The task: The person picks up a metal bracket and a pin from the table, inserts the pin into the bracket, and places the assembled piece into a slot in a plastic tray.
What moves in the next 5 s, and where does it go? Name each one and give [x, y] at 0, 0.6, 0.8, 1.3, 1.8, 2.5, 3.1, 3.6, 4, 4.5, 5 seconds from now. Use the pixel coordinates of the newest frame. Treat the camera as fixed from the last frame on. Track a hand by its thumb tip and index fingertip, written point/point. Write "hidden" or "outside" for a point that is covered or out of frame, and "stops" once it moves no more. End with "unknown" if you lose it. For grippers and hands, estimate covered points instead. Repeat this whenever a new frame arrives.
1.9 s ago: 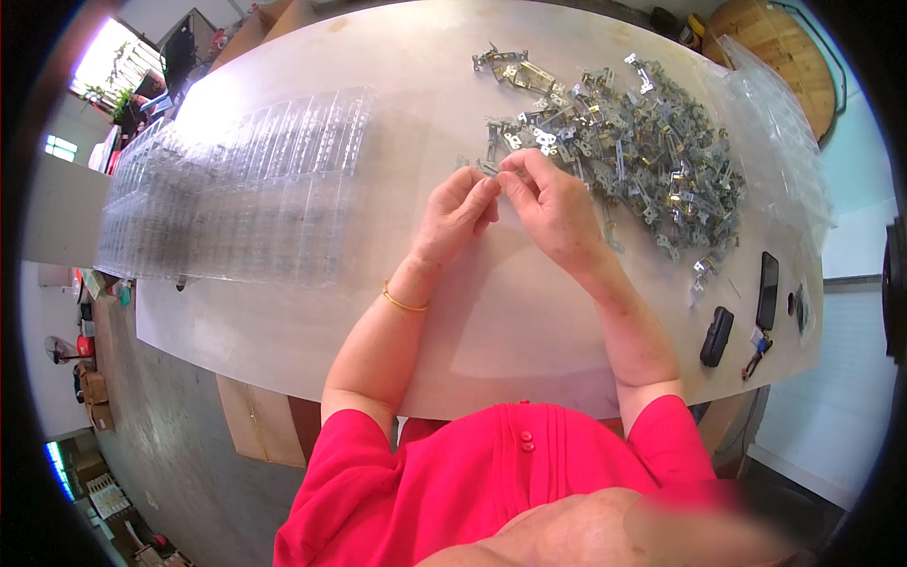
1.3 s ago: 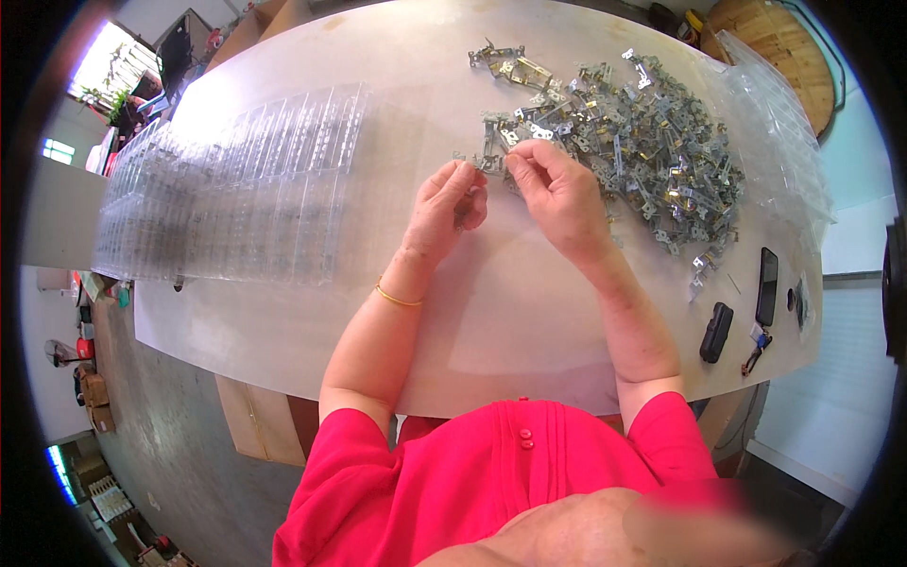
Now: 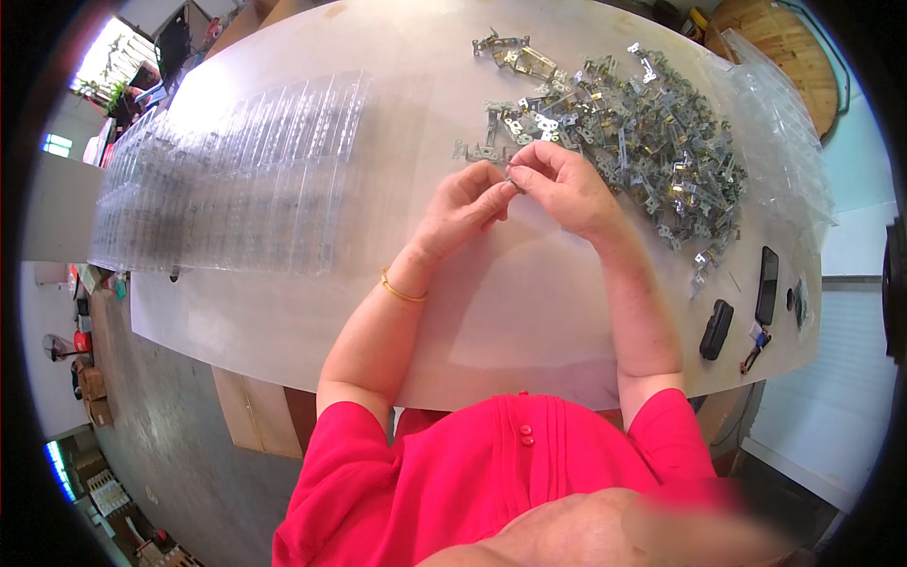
thin metal pin: [507, 170] [511, 147] [525, 139] [507, 146] [510, 148] [540, 130] [542, 125] [491, 191] [455, 240] [454, 245] [455, 248]
silver metal bracket: [505, 176] [504, 161] [505, 157] [494, 144] [496, 148] [519, 146] [526, 151] [446, 101] [221, 177] hidden hidden
left hand: [509, 183]/[506, 194] [502, 175]/[501, 171] [483, 166]/[501, 170] [487, 164]/[491, 158] [494, 169]/[489, 158] [499, 165]/[503, 167] [520, 175]/[510, 163] [449, 125]/[447, 123] [224, 172]/[224, 171] [194, 224]/[192, 229] [203, 223]/[200, 227]
right hand: [517, 167]/[509, 169] [519, 154]/[517, 152] [532, 144]/[528, 144] [523, 153]/[523, 148] [521, 158]/[523, 155] [547, 136]/[546, 132] [547, 134]/[544, 133] [496, 195]/[492, 188] [466, 247]/[466, 240] stops

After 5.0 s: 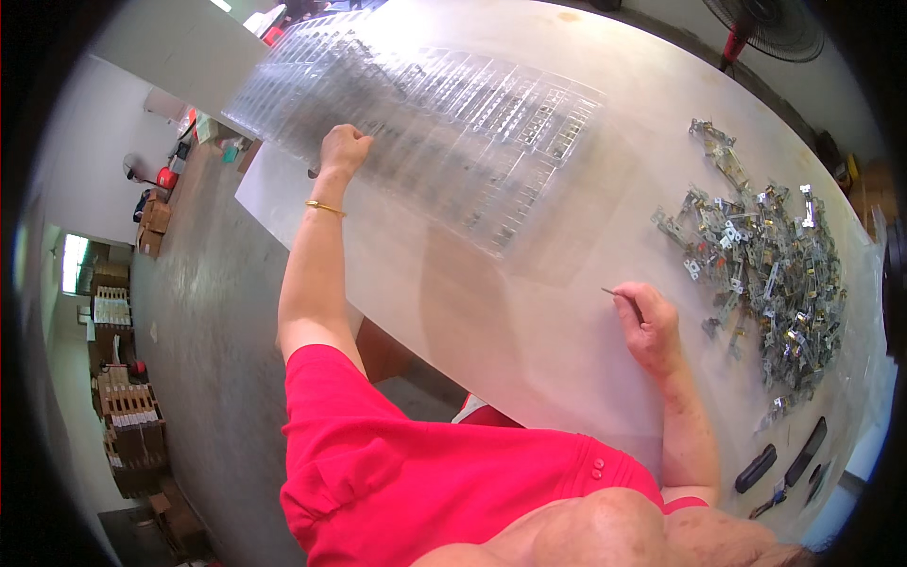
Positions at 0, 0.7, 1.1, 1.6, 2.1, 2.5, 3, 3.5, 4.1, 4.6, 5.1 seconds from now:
thin metal pin: [612, 292] [602, 290] [594, 289] [593, 287] [597, 290] [599, 289] [642, 271] [674, 248] [666, 251] [667, 258] [671, 252]
silver metal bracket: hidden [690, 207] [690, 207] [691, 206] [646, 158] [645, 164] [667, 169] [675, 239] [667, 252] [667, 267] [664, 237]
left hand: [368, 139]/[362, 140] [619, 156]/[615, 147] [643, 212]/[654, 193] [656, 211]/[667, 207] [615, 147]/[617, 145] [622, 158]/[609, 135] [651, 167]/[647, 169] [651, 231]/[649, 244] [647, 240]/[641, 242] [651, 264]/[645, 262] [642, 225]/[644, 237]
right hand: [620, 299]/[624, 294] [611, 301]/[612, 293] [602, 297]/[603, 290] [603, 296]/[604, 290] [603, 299]/[607, 293] [607, 298]/[612, 293] [643, 282]/[645, 276] [673, 260]/[668, 261] [667, 268]/[671, 254] [669, 266]/[670, 264] [672, 264]/[669, 264]

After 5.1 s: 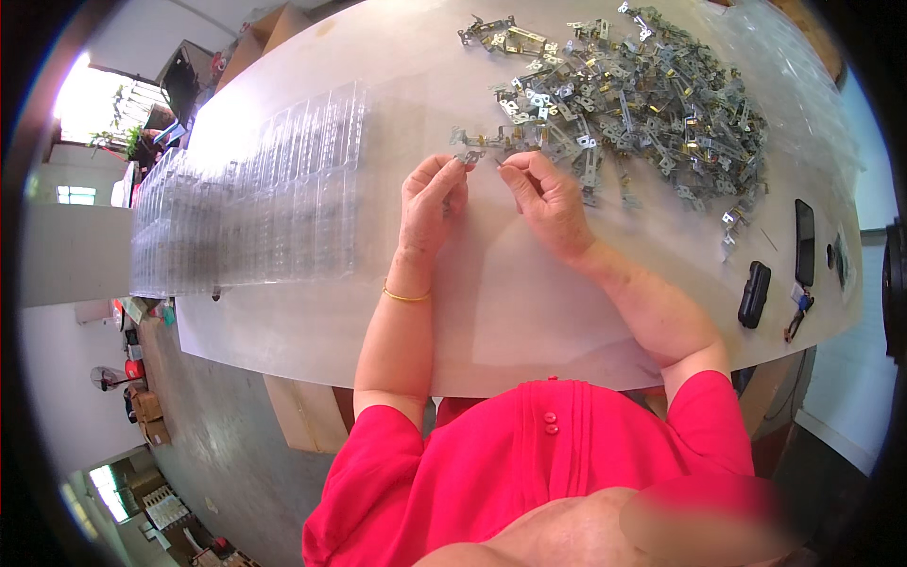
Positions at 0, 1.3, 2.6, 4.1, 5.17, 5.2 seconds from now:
thin metal pin: [497, 163] [496, 166] [519, 147] [496, 165] stops
silver metal bracket: [469, 159] [486, 174] [487, 156] [500, 170] [474, 164] [474, 164]
left hand: [455, 161]/[467, 169] [482, 175]/[483, 180] [458, 168]/[480, 139] [492, 174]/[493, 191] [458, 161]/[470, 181] [458, 161]/[470, 182]
right hand: [505, 173]/[506, 175] [510, 169]/[504, 172] [526, 154]/[523, 152] [504, 174]/[508, 162] [503, 172]/[505, 171] [503, 172]/[505, 172]

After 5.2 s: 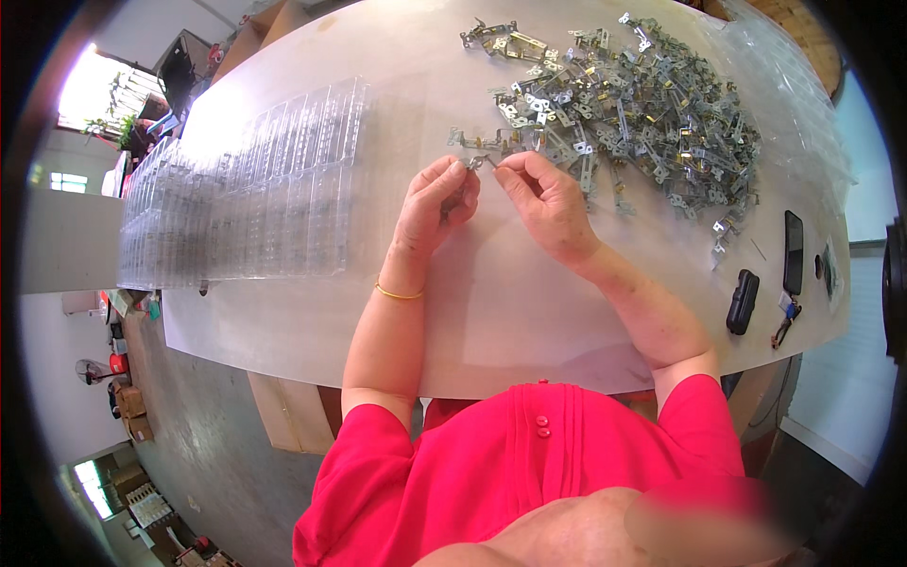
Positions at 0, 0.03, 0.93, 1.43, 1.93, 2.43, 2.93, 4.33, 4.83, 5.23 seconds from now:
thin metal pin: [492, 162] [492, 162] [492, 169] [502, 155] [512, 143] [500, 157] [496, 168] hidden outside [306, 537]
silver metal bracket: [472, 166] [472, 166] [500, 187] [489, 169] [505, 162] [485, 145] [487, 156] [491, 201] [473, 222] [473, 222]
left hand: [456, 161]/[467, 182] [456, 161]/[467, 183] [491, 188]/[493, 200] [491, 183]/[490, 176] [490, 185]/[503, 175] [489, 181]/[485, 158] [490, 182]/[486, 157] [491, 226]/[489, 219] [662, 294]/[656, 308] [667, 293]/[658, 307]
right hand: [500, 175]/[502, 174] [500, 175]/[502, 174] [507, 175]/[499, 180] [508, 164]/[505, 164] [517, 153]/[514, 154] [513, 169]/[514, 166] [506, 178]/[512, 176] [469, 271]/[459, 264] [332, 556]/[351, 534] [336, 518]/[363, 506]

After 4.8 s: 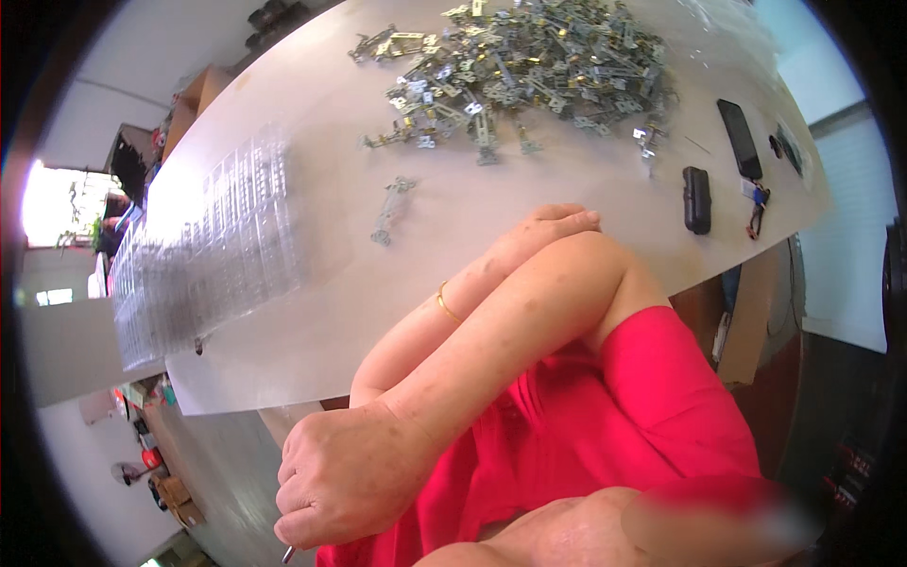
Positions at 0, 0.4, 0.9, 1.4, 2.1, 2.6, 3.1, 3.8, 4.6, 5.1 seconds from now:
thin metal pin: [289, 553] [284, 517] [285, 492] [292, 497] [291, 499] [282, 490] hidden hidden [415, 185] [454, 176]
silver metal bracket: [391, 210] [391, 210] [391, 210] [391, 210] [391, 210] [391, 210] [391, 210] [391, 210] [393, 190] [339, 202]
left hand: [594, 214]/[600, 232] [590, 207]/[592, 227] [589, 213]/[590, 238] [596, 217]/[594, 233] [590, 221]/[595, 240] [585, 218]/[591, 237] [593, 262]/[610, 260] [627, 425]/[674, 408] [395, 211]/[384, 206] [342, 215]/[329, 211]
right hand: [314, 537]/[327, 513] [311, 498]/[331, 481] [325, 473]/[341, 457] [328, 479]/[341, 463] [326, 477]/[342, 466] [320, 469]/[338, 454] [255, 7]/[264, 9] outside [426, 197]/[420, 194] [464, 183]/[456, 185]

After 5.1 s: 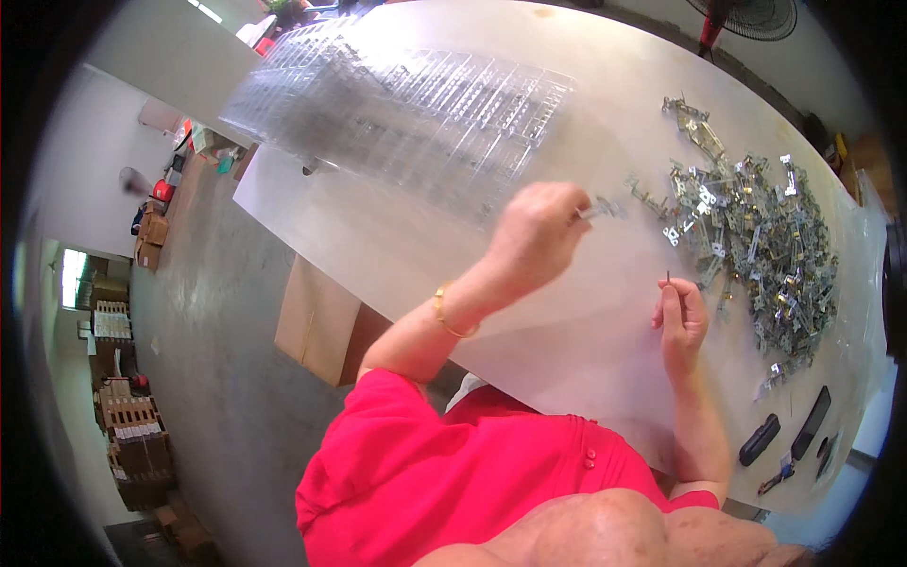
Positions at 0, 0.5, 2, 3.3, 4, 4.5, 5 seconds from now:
thin metal pin: [667, 279] [660, 280] [649, 285] [637, 272] [693, 264] [684, 269] [685, 265]
silver metal bracket: [591, 211] [386, 73] hidden hidden hidden hidden hidden
silver metal bracket: hidden hidden hidden [666, 192] [671, 253] [664, 284] [664, 253]
left hand: [583, 223]/[581, 210] [389, 78]/[381, 76] [421, 57]/[416, 58] [655, 190]/[661, 181] [657, 256]/[672, 250] [661, 281]/[669, 278] [659, 242]/[658, 258]
right hand: [668, 291]/[662, 285] [662, 290]/[656, 286] [649, 295]/[648, 292] [641, 288]/[640, 286] [689, 278]/[683, 275] stops

